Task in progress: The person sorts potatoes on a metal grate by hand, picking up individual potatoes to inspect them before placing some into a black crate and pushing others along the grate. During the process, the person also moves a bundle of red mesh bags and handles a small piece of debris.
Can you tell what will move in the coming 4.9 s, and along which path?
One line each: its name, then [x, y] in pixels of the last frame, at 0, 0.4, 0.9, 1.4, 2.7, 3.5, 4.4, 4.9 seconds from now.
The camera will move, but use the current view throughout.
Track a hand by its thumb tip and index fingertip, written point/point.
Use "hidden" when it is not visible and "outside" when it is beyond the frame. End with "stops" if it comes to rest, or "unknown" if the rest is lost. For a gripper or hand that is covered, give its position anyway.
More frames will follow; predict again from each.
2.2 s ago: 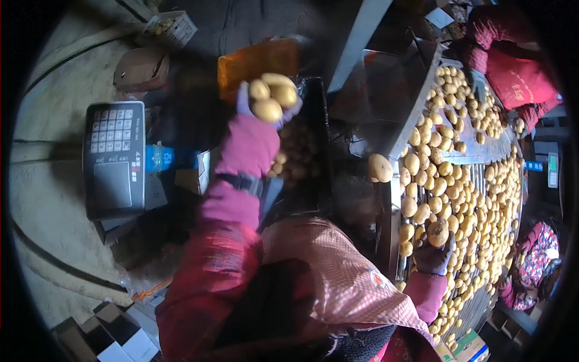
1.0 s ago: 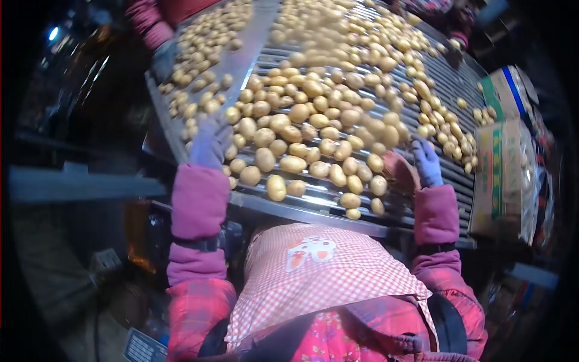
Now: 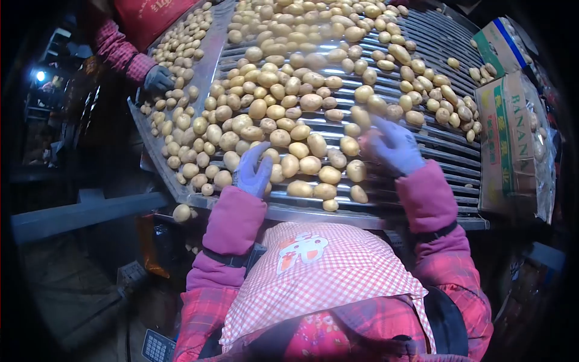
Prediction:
bundle of red mesh bags: [371, 149] [390, 183] stops
large oval potato: hidden hidden hidden [370, 48] [306, 159] [309, 158] [308, 155] [312, 153]
large oblong potato: hidden hidden hidden hidden [374, 99] [374, 99] [374, 99] [325, 113]
left hand: [270, 159]/[266, 144] [322, 166]/[317, 139] [322, 162]/[315, 137] [298, 94]/[299, 87] [286, 134]/[309, 132] [287, 132]/[311, 130] [286, 134]/[311, 130] [298, 141]/[320, 131]
right hand: [366, 148]/[367, 120] [416, 145]/[415, 135] [393, 60]/[395, 49] [381, 55]/[376, 43] [447, 104]/[448, 96] [392, 98]/[393, 80] [366, 95]/[361, 78] [337, 118]/[341, 100]

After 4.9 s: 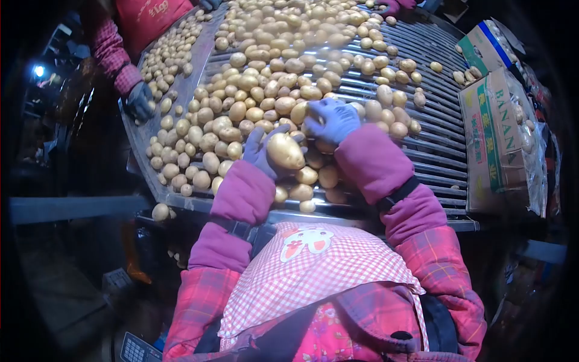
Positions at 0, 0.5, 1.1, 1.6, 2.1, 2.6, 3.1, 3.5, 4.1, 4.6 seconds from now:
large oval potato: [286, 151] [269, 169] [262, 168] [136, 243] [172, 265] [155, 242] hidden hidden hidden hidden
large oblong potato: [301, 113] [281, 141] [270, 136] [117, 224] [159, 258] [142, 232] hidden hidden hidden hidden
small gray piece of debris: hidden hidden hidden hidden hidden hidden hidden [327, 151] [292, 155] [262, 160]
left hand: [271, 137]/[296, 130] [262, 135]/[284, 138] [245, 139]/[278, 132] [112, 233]/[118, 216] [154, 267]/[161, 254] [131, 234]/[140, 224] [111, 153]/[124, 143] [238, 151]/[256, 149] [233, 150]/[256, 148] [256, 148]/[270, 142]
right hand: [312, 117]/[317, 100] [323, 102]/[319, 89] [333, 170]/[336, 148] [336, 163]/[335, 145] [335, 161]/[335, 145] [336, 160]/[336, 146] [335, 164]/[335, 144] [341, 159]/[340, 141] [330, 104]/[333, 88] [333, 108]/[333, 92]

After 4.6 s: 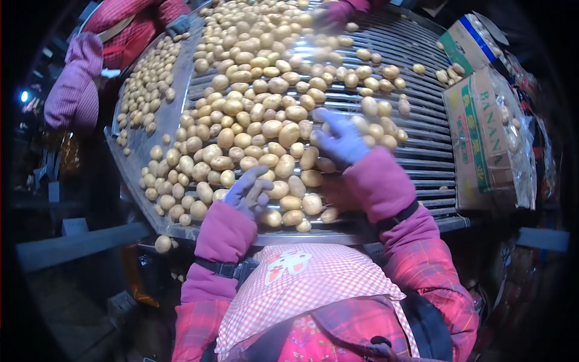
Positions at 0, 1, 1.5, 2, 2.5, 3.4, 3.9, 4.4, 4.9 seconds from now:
small gray piece of debris: [256, 190] [254, 190] [254, 190] [231, 195] [166, 278] [159, 295] [145, 241] hidden hidden
left hand: [250, 181]/[262, 171] [232, 173]/[256, 168] [232, 172]/[257, 168] [196, 187]/[221, 170] [163, 278]/[161, 265] [147, 291]/[145, 284] [136, 242]/[139, 234] [136, 210]/[144, 198] [272, 194]/[270, 169]
right hand: [321, 133]/[319, 115] [384, 68]/[389, 62] [347, 113]/[346, 93] [290, 183]/[284, 151] [287, 182]/[277, 165] [284, 181]/[281, 163] [288, 178]/[281, 162] [287, 182]/[279, 162] [362, 188]/[361, 179]

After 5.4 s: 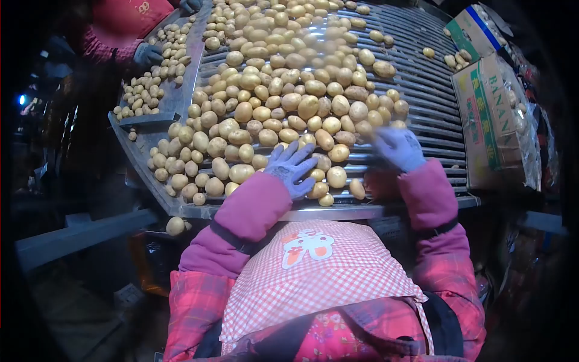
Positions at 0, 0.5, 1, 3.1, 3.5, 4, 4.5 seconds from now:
oval yellow potato: hidden hidden hidden hidden [240, 171] [199, 218] [206, 241]
pale yellow potato: hidden hidden hidden hidden hidden [230, 193] [204, 221]
left hand: [311, 182]/[315, 157] [300, 161]/[302, 146] [281, 141]/[285, 130] [115, 220]/[114, 214] [194, 175]/[218, 161] [176, 206]/[188, 193] [186, 222]/[202, 202]
right hand: [375, 144]/[375, 137] [360, 109]/[356, 100] [373, 68]/[376, 54] [311, 114]/[310, 87] [255, 160]/[251, 131] [240, 185]/[236, 173] [212, 170]/[202, 159]

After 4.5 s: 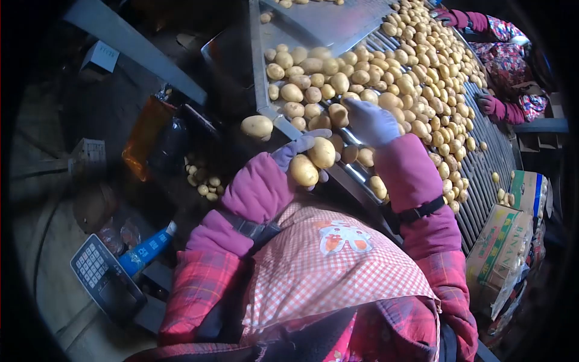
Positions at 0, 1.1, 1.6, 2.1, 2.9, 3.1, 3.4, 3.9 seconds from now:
oval yellow potato: [303, 170] [200, 183] hidden hidden hidden hidden hidden hidden
pale yellow potato: [321, 152] [197, 167] hidden hidden hidden hidden hidden hidden
round yellow potato: hidden hidden hidden hidden [349, 135] [353, 139] [316, 155] hidden
oval yellow potato: hidden hidden hidden hidden [355, 110] [346, 110] [313, 122] hidden
oblong yellow potato: hidden hidden hidden hidden [387, 110] [370, 130] [337, 142] hidden
plump yellow potato: hidden hidden hidden hidden [402, 131] [392, 141] [379, 121] hidden
left hand: [311, 138]/[328, 134] [171, 169]/[190, 159] [324, 122]/[325, 104] [333, 122]/[332, 106] [341, 100]/[363, 109] [371, 142]/[373, 116] [336, 155]/[335, 134] [164, 180]/[176, 174]
right hand: [347, 118]/[344, 102] [351, 154]/[340, 136] [339, 155]/[326, 134] [421, 117]/[412, 115] [399, 101]/[385, 105] [377, 119]/[370, 125] [374, 86]/[359, 97] [275, 124]/[265, 125]

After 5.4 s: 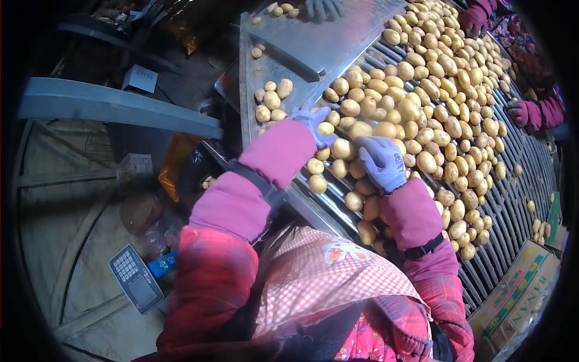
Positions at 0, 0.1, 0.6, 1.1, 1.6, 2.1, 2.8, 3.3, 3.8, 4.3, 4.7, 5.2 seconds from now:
blemished tan potato: hidden hidden [299, 130] [208, 180] hidden hidden hidden hidden hidden hidden hidden hidden
small yellow potato: hidden [317, 115] [300, 107] [215, 162] hidden hidden hidden hidden hidden hidden hidden hidden
golden oval potato: hidden hidden hidden [358, 133] [358, 133] [358, 133] [343, 126] [332, 121] [298, 144] [292, 174] [190, 223] hidden
golden round potato: hidden hidden hidden hidden hidden hidden hidden [379, 130] [335, 145] [312, 187] [206, 224] hidden
pale oval potato: hidden hidden hidden hidden hidden hidden hidden hidden hidden [341, 141] [195, 207] hidden
left hand: [333, 139]/[328, 108] [333, 140]/[327, 112] [293, 101]/[309, 110] [195, 165]/[189, 159] [327, 151]/[329, 134] [306, 149]/[301, 138] [360, 142]/[367, 125] [323, 107]/[341, 120] [281, 134]/[318, 130] [275, 157]/[308, 146] [176, 211]/[192, 192] [188, 186]/[198, 174]
right hand: [362, 152]/[360, 139] [364, 152]/[362, 139] [365, 151]/[362, 139] [364, 152]/[362, 139] [363, 166]/[361, 152] [363, 162]/[360, 149] [363, 164]/[362, 155] [391, 149]/[390, 128] [348, 125]/[347, 122] [335, 143]/[340, 125] [374, 168]/[373, 151] [364, 209]/[371, 179]

